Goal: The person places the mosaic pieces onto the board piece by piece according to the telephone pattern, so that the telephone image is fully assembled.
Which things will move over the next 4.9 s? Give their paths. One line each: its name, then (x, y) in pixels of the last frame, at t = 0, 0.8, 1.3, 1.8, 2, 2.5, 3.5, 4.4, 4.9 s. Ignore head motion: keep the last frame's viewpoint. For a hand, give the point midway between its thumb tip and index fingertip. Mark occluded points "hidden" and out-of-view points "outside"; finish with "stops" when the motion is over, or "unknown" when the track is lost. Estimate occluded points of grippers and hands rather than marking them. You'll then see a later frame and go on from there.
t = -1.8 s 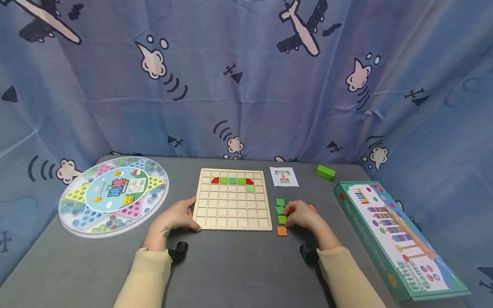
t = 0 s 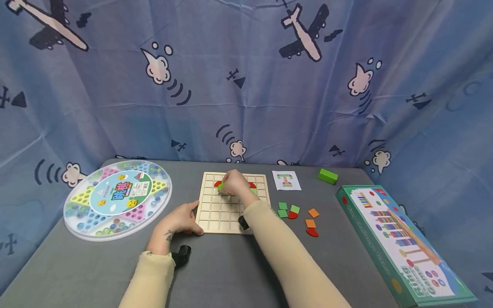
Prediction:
orange square tile: (285, 235) (285, 235) (285, 235) (285, 235) (285, 235) (285, 235) (284, 235) (262, 196) (240, 182)
right hand: (231, 188) (228, 192) (239, 179) (282, 198) (291, 204) (296, 218) (296, 236) (272, 200) (249, 183)

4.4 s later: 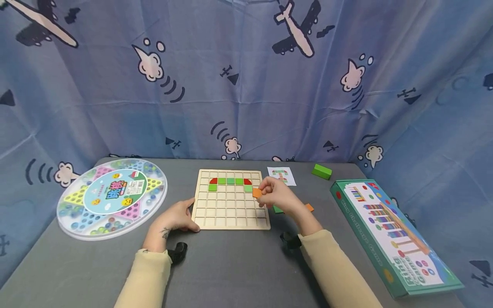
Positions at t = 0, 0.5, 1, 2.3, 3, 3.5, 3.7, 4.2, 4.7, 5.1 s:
orange square tile: (257, 192) (235, 179) (231, 187) stops
orange square tile: (310, 207) (310, 207) (310, 207) (310, 207) (310, 207) (310, 207) (308, 208) (309, 207) (304, 190) (270, 174)
right hand: (267, 196) (244, 180) (243, 187) (264, 172) (318, 187) (317, 204) (316, 206) (319, 210) (311, 193) (278, 177)

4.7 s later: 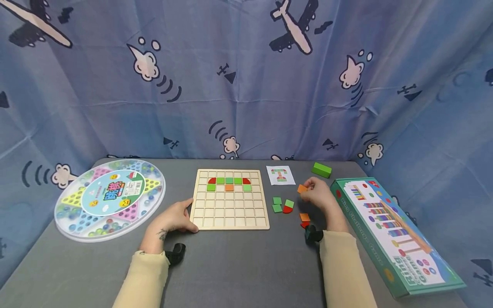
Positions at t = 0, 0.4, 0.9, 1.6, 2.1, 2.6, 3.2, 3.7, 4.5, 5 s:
orange square tile: (303, 189) (269, 174) (236, 183) (230, 193) stops
orange square tile: (304, 217) (304, 217) (304, 217) (304, 217) (304, 217) (304, 217) (304, 217) (305, 216) (306, 213) (297, 195)
right hand: (310, 192) (277, 176) (244, 185) (240, 195) (239, 192) (264, 183) (307, 197) (317, 216) (317, 216) (307, 198)

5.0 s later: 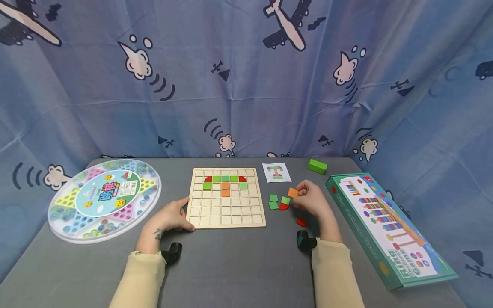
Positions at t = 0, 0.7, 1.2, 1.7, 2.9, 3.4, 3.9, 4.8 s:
orange square tile: (293, 192) (246, 183) (227, 197) (227, 200) stops
red quarter-circle tile: (301, 222) (301, 222) (301, 222) (301, 222) (301, 222) (302, 224) (287, 212) (260, 191)
right hand: (303, 195) (256, 186) (238, 197) (237, 202) (304, 207) (308, 221) (310, 220) (270, 188)

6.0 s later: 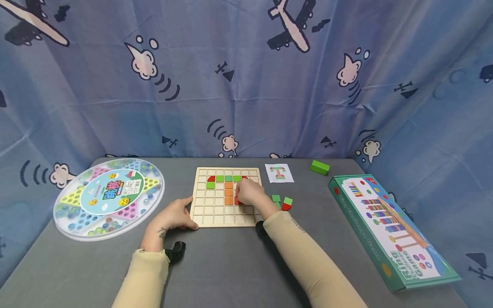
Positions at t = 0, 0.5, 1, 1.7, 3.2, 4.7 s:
red quarter-circle tile: (286, 207) (286, 207) (286, 207) (286, 207) (261, 188) (219, 201)
right hand: (250, 198) (254, 184) (292, 185) (294, 209) (265, 192) (230, 199)

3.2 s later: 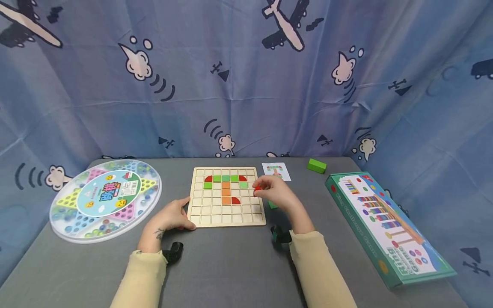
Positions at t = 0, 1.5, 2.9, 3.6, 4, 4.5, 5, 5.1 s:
red quarter-circle tile: (258, 187) (216, 201) stops
light green square tile: (285, 199) (285, 199) (285, 199) (285, 200) (285, 200) (283, 194) (252, 194) (247, 196)
right hand: (262, 191) (227, 199) (297, 193) (295, 203) (296, 204) (294, 197) (262, 196) (258, 198)

